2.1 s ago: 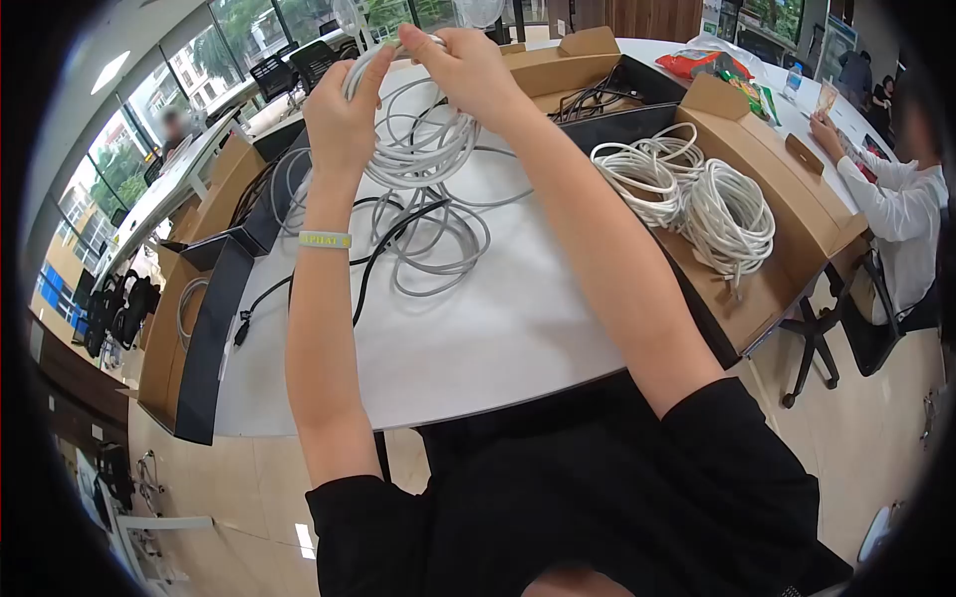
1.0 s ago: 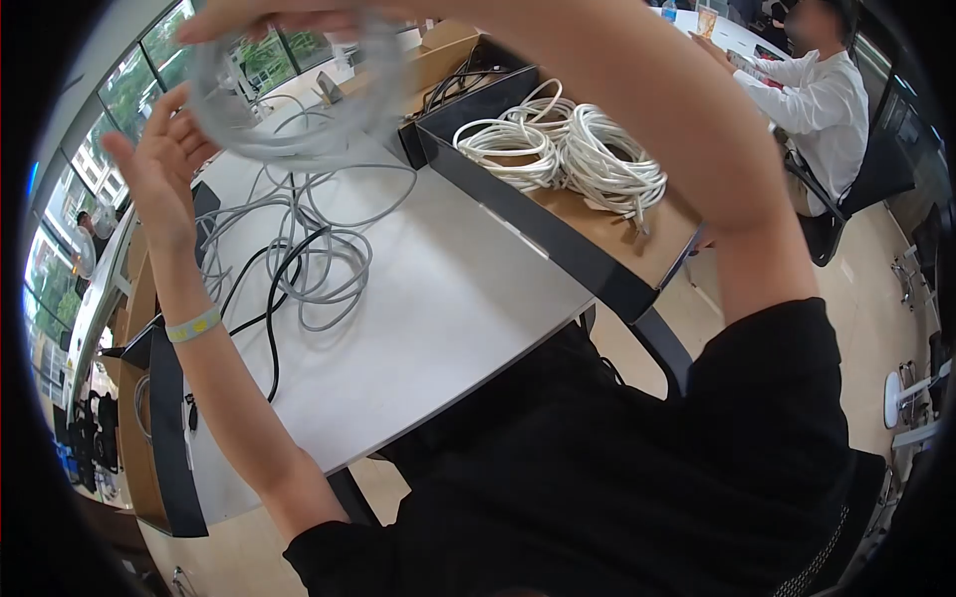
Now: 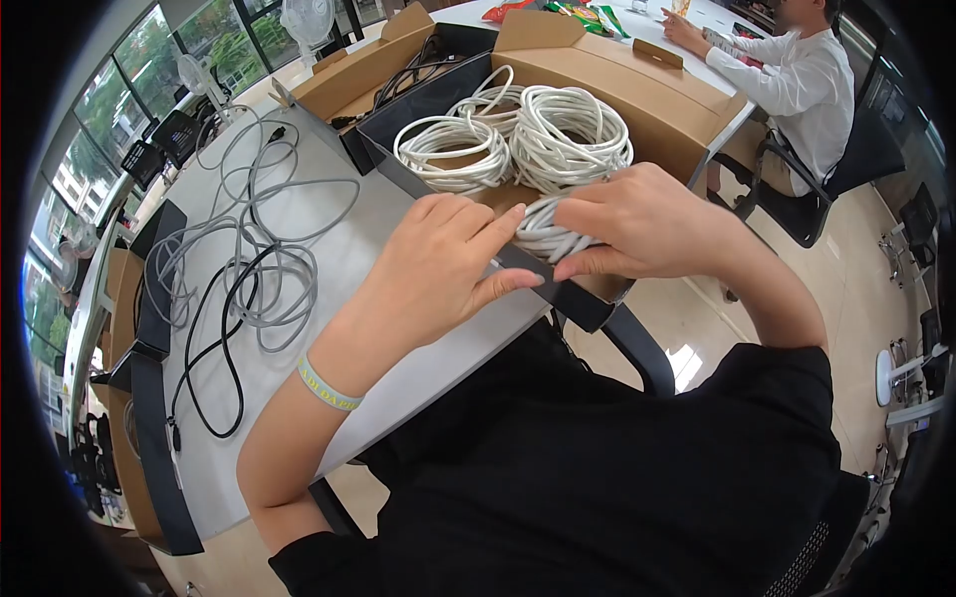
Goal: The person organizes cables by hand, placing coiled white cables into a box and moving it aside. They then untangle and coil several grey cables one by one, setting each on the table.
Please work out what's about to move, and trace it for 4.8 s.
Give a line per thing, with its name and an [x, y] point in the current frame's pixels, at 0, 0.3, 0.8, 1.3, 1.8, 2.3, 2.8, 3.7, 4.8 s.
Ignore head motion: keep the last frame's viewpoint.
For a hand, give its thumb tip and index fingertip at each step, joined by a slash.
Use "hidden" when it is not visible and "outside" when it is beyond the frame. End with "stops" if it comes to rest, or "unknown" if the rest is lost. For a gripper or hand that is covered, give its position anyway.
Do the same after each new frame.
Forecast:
coiled white cable: [556, 228] [559, 228] [574, 238] [583, 227] [569, 232] stops
left hand: [523, 279]/[519, 212] [521, 263]/[512, 225] [533, 235]/[528, 199] [586, 210]/[539, 122] [589, 200]/[530, 122] [303, 282]/[239, 223] [217, 382]/[170, 336] [322, 474]/[252, 394] [88, 256]/[98, 255]
right hand: [566, 265]/[593, 228] [581, 269]/[600, 263] [600, 296]/[580, 250] [631, 257]/[575, 146] [635, 251]/[573, 149] [647, 245]/[568, 136] [751, 145]/[768, 152] [669, 162]/[668, 167] [705, 181]/[698, 183]

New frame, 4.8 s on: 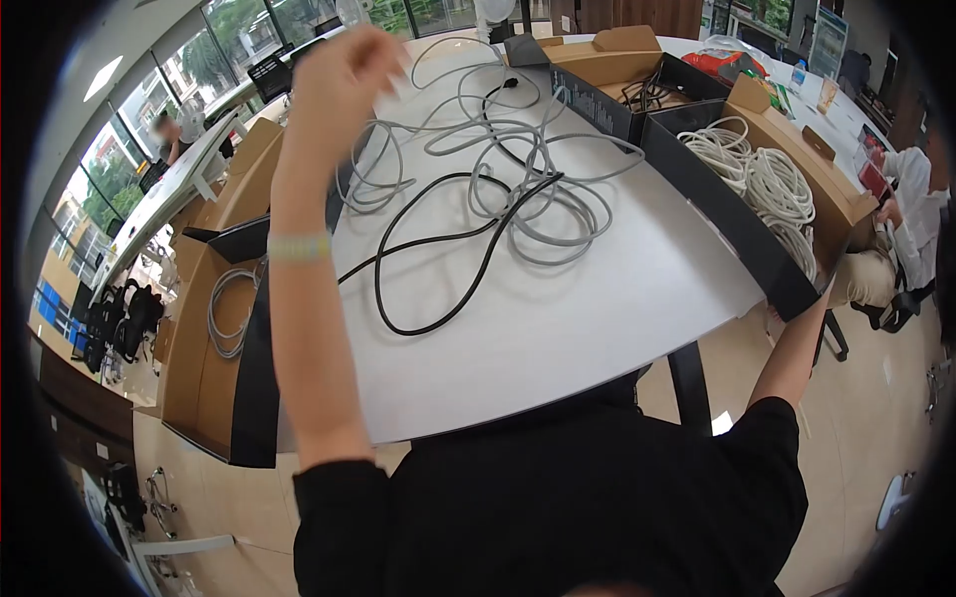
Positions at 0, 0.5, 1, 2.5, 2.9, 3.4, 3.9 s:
long grey cable: [411, 142] [435, 128] [444, 115] [454, 132] [456, 133] [524, 143] [440, 106]
left hand: [403, 45]/[396, 60] [487, 109]/[463, 108] [475, 34]/[488, 32] [411, 51]/[424, 55] [370, 10]/[415, 11] [538, 54]/[559, 101] [219, 59]/[253, 56]

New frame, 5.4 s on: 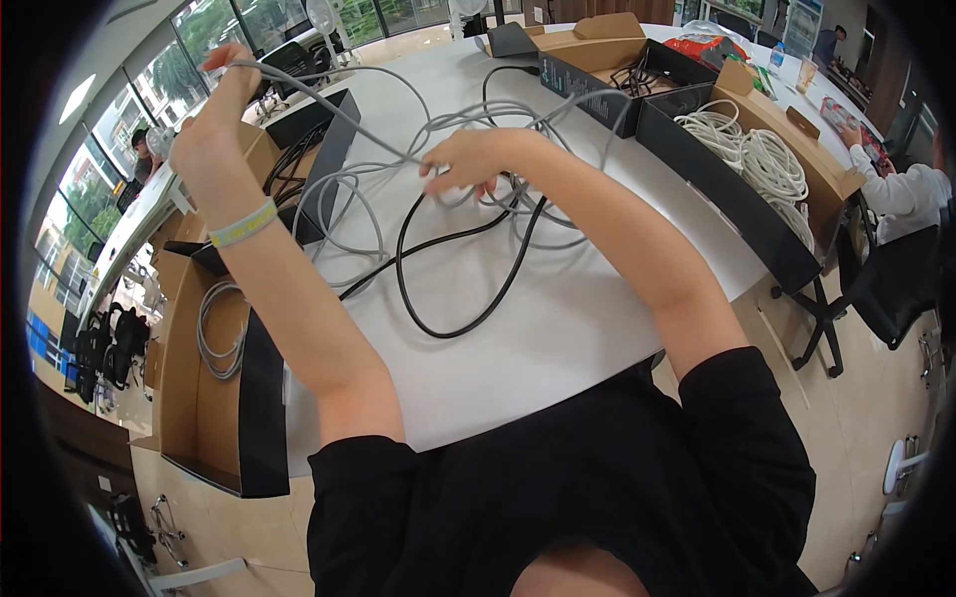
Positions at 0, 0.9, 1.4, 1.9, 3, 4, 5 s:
long grey cable: [381, 146] [381, 115] [431, 56] [436, 78] [439, 108] [448, 73] [454, 63]
left hand: [181, 116]/[227, 69] [331, 25]/[314, 41] outside outside/[419, 48] [477, 26]/[432, 71] [478, 52]/[479, 43] outside/[418, 2]
right hand: [438, 199]/[436, 181] outside outside [469, 17]/outside [463, 46]/[473, 55] outside [472, 12]/[466, 15]

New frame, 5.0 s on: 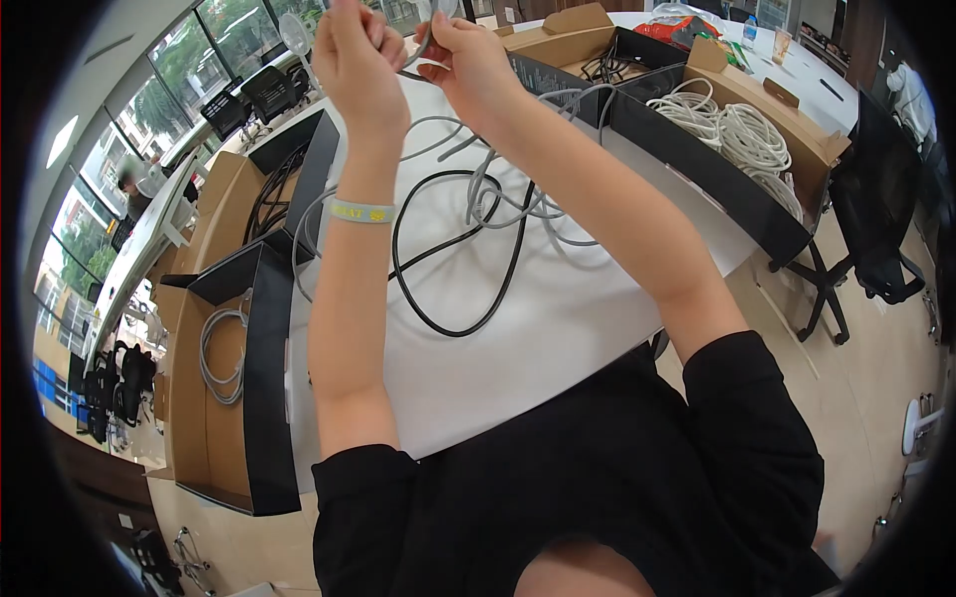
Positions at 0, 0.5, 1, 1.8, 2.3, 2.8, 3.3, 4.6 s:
long grey cable: [415, 75] [437, 76] [431, 103] [449, 115] [478, 89] [432, 52] [437, 57] [414, 38]
left hand: outside/[370, 21] [406, 2]/[409, 43] outside/[404, 5] outside [421, 12]/[463, 41] outside/[363, 39] outside/[382, 34] [333, 4]/outside
right hand: [429, 22]/[424, 25] outside/[432, 35] [377, 71]/[403, 62] [401, 83]/[395, 63] outside outside outside outside/[440, 13]

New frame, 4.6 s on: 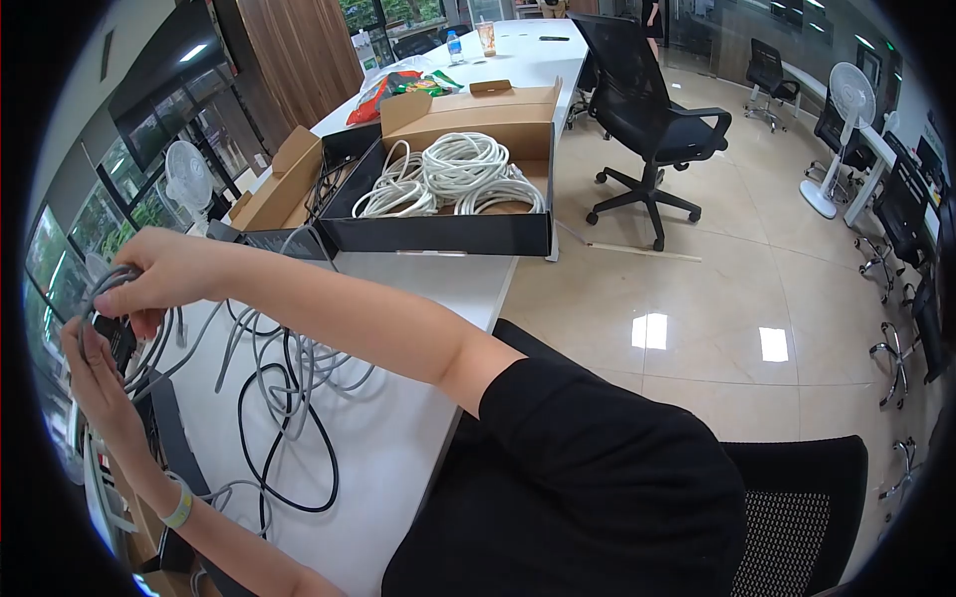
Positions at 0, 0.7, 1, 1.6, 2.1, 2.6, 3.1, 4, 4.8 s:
long grey cable: [137, 336] [126, 301] [130, 303] [124, 355] [130, 295] [148, 275] [91, 329] [163, 341] [183, 359]
left hand: [88, 332]/[90, 318] [172, 373]/[142, 290] [107, 307]/[133, 286] [59, 356]/[79, 319] [97, 321]/[128, 300] [158, 323]/[159, 287] [67, 337]/[99, 335] [89, 364]/[131, 406] [126, 335]/[149, 375]
right hand: [110, 316]/[132, 322] [125, 194]/[153, 231] [139, 196]/[156, 249] [124, 290]/[143, 329] [143, 215]/[165, 230] [164, 204]/[184, 229] [102, 326]/[113, 287] [126, 323]/[131, 319] [131, 322]/[131, 332]

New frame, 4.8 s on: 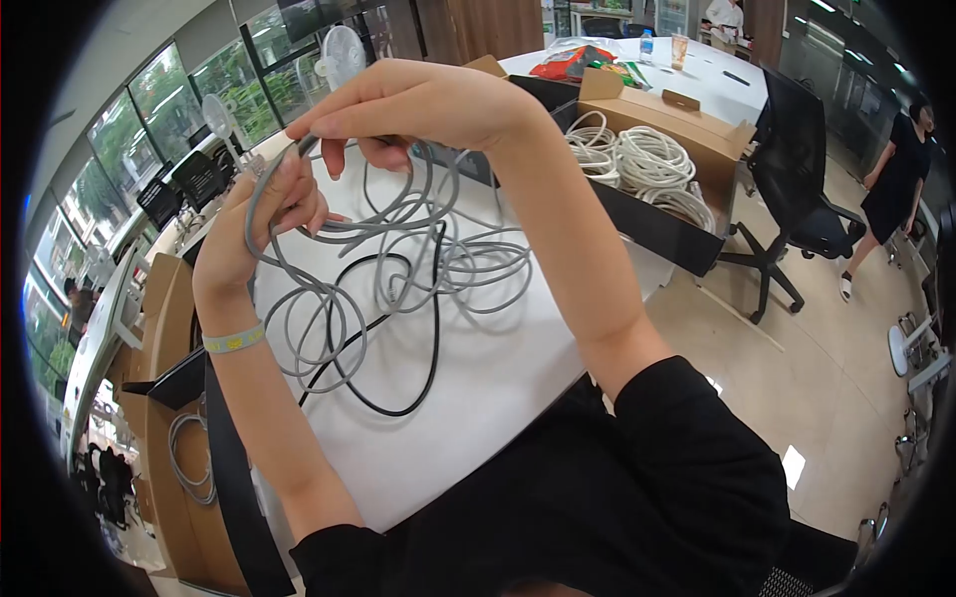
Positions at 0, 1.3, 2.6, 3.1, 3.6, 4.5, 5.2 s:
long grey cable: [351, 201] [387, 141] [346, 143] [313, 175] [354, 151] [316, 166] [316, 199]
left hand: [286, 145]/[287, 201] [290, 129]/[344, 119] [316, 127]/[363, 144] [210, 106]/[232, 161] [251, 107]/[287, 112] [217, 146]/[265, 107] [297, 158]/[303, 150]
right hand: [318, 128]/[294, 145] [362, 43]/[344, 57] outside/[367, 25] [343, 9]/[328, 68] [311, 56]/[356, 79] [288, 110]/[328, 100] [283, 126]/[279, 96]

